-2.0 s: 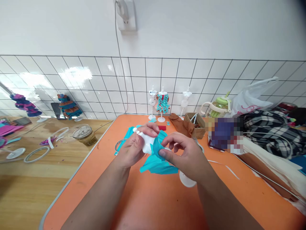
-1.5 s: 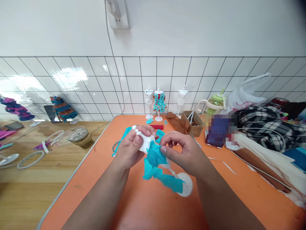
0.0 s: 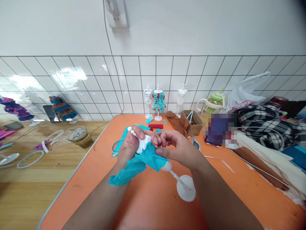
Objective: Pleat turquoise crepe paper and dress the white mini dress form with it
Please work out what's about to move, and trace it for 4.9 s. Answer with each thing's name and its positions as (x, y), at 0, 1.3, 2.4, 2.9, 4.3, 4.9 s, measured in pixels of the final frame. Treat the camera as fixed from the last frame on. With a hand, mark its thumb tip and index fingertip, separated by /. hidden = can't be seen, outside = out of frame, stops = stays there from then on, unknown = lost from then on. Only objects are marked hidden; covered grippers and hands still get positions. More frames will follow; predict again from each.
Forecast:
white mini dress form: (154, 155) (144, 135) hidden (146, 149) (152, 146) (149, 145)
pleated turquoise crepe paper piece: (143, 163) (156, 136) (159, 148) (153, 142) (155, 150) (156, 140)
left hand: (134, 134)/(143, 138) (137, 126)/(143, 116) unknown
right hand: (155, 152)/(167, 149) (153, 149)/(160, 120) (156, 148)/(156, 150) (154, 150)/(155, 149) (159, 144)/(164, 132) (158, 144)/(161, 123)

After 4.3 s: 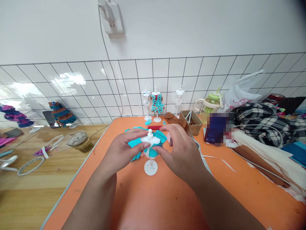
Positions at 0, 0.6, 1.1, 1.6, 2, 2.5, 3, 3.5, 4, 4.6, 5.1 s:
white mini dress form: (151, 148) (148, 147) (129, 184) (152, 164) (151, 156) (153, 150) (154, 146) (150, 148) (153, 147) stops
pleated turquoise crepe paper piece: (153, 151) (155, 142) (126, 188) (153, 166) (150, 155) (151, 151) (153, 148) (150, 149) (153, 148) stops
left hand: (149, 144)/(152, 135) (153, 147)/(150, 129) (134, 158)/(139, 159) (151, 143)/(157, 143) (136, 148)/(148, 132) (146, 144)/(148, 134) (147, 140)/(147, 132) (143, 137)/(142, 137) (143, 135)/(145, 134) stops
right hand: (158, 145)/(161, 134) (156, 146)/(159, 125) (151, 179)/(143, 136) (151, 163)/(148, 141) (150, 150)/(151, 132) (157, 146)/(152, 129) (157, 143)/(155, 127) (158, 139)/(152, 130) (161, 133)/(154, 131) (163, 130)/(157, 129) (163, 130)/(157, 128)

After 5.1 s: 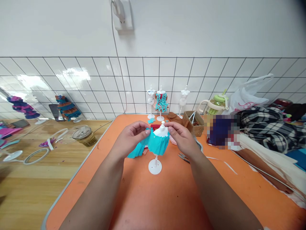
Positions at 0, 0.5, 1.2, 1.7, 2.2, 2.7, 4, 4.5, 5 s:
white mini dress form: (159, 144) (166, 144) (162, 143) (161, 145) (161, 145) (161, 145) (166, 141) stops
pleated turquoise crepe paper piece: (158, 144) (165, 146) (162, 145) (163, 151) (161, 150) (162, 149) (167, 142) (165, 145) (165, 143)
right hand: (168, 128)/(162, 126) (170, 126)/(166, 125) (168, 128)/(165, 125) (166, 130)/(163, 127) (166, 130)/(163, 127) (166, 131)/(163, 128) (174, 124)/(172, 123) stops

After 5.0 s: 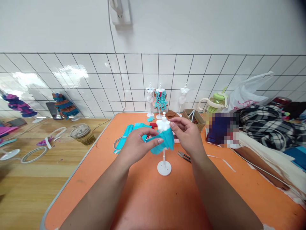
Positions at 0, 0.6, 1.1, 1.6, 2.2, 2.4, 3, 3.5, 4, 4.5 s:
white mini dress form: (164, 139) (165, 138) (164, 138) (165, 138) (165, 138) (165, 138) (167, 138) (163, 144) (163, 147) (153, 154)
pleated turquoise crepe paper piece: (164, 141) (164, 140) (164, 140) (164, 141) (165, 140) (164, 140) (165, 140) (162, 143) (164, 145) (157, 155)
left hand: (163, 140)/(159, 137) (162, 139)/(156, 138) (161, 137)/(159, 141) (159, 140)/(160, 132) (157, 141)/(155, 137) (157, 138)/(156, 138) (157, 137)/(154, 133) (154, 134)/(151, 130) (156, 133)/(155, 128) (157, 145)/(163, 129)
right hand: (171, 124)/(169, 122) (171, 123)/(169, 122) (172, 123)/(169, 121) (172, 122)/(170, 121) (172, 122)/(170, 121) (172, 122)/(170, 120) (176, 121)/(173, 120) (171, 125)/(167, 123) (172, 124)/(168, 124) (167, 131)/(163, 128)

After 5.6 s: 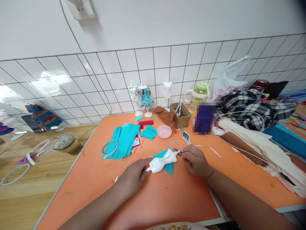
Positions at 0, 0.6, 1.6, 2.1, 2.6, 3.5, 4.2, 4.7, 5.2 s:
white mini dress form: (158, 164) (153, 157) (151, 154) (145, 158) stops
pleated turquoise crepe paper piece: (168, 167) (159, 166) stops
long thin white tape strip: (200, 146) (200, 146) (178, 152) (166, 155) (162, 155) hidden hidden (191, 145) (191, 145)
left hand: (148, 171)/(155, 160) (144, 165)/(151, 159) (164, 154)/(167, 147) (163, 157)/(165, 156) (160, 157)/(164, 161) (144, 145)/(150, 128) (144, 142)/(146, 128) (144, 144)/(150, 139) (144, 142)/(149, 148)
right hand: (184, 158)/(180, 160) (172, 165)/(168, 166) (198, 145)/(198, 149) (168, 155)/(168, 159) (165, 155)/(165, 159) unknown

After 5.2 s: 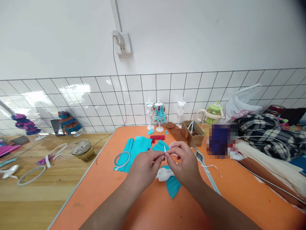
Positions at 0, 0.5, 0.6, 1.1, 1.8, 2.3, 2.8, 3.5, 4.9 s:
short white tape piece: (165, 150) (163, 149) (164, 149) (164, 150) (164, 151) (164, 157) (166, 156) (170, 149) hidden
left hand: (164, 157)/(168, 164) (163, 155)/(167, 158) (164, 155)/(168, 157) (165, 156)/(168, 157) (164, 156)/(166, 158) (161, 159)/(162, 167) (163, 160)/(166, 163) (161, 152)/(158, 156) (168, 165)/(166, 164)
right hand: (168, 154)/(166, 156) (168, 155)/(163, 154) (168, 155)/(164, 153) (169, 155)/(164, 154) (169, 157)/(162, 155) (167, 157)/(164, 157) (167, 155)/(167, 157) (173, 148)/(173, 149) (171, 160)/(163, 152)

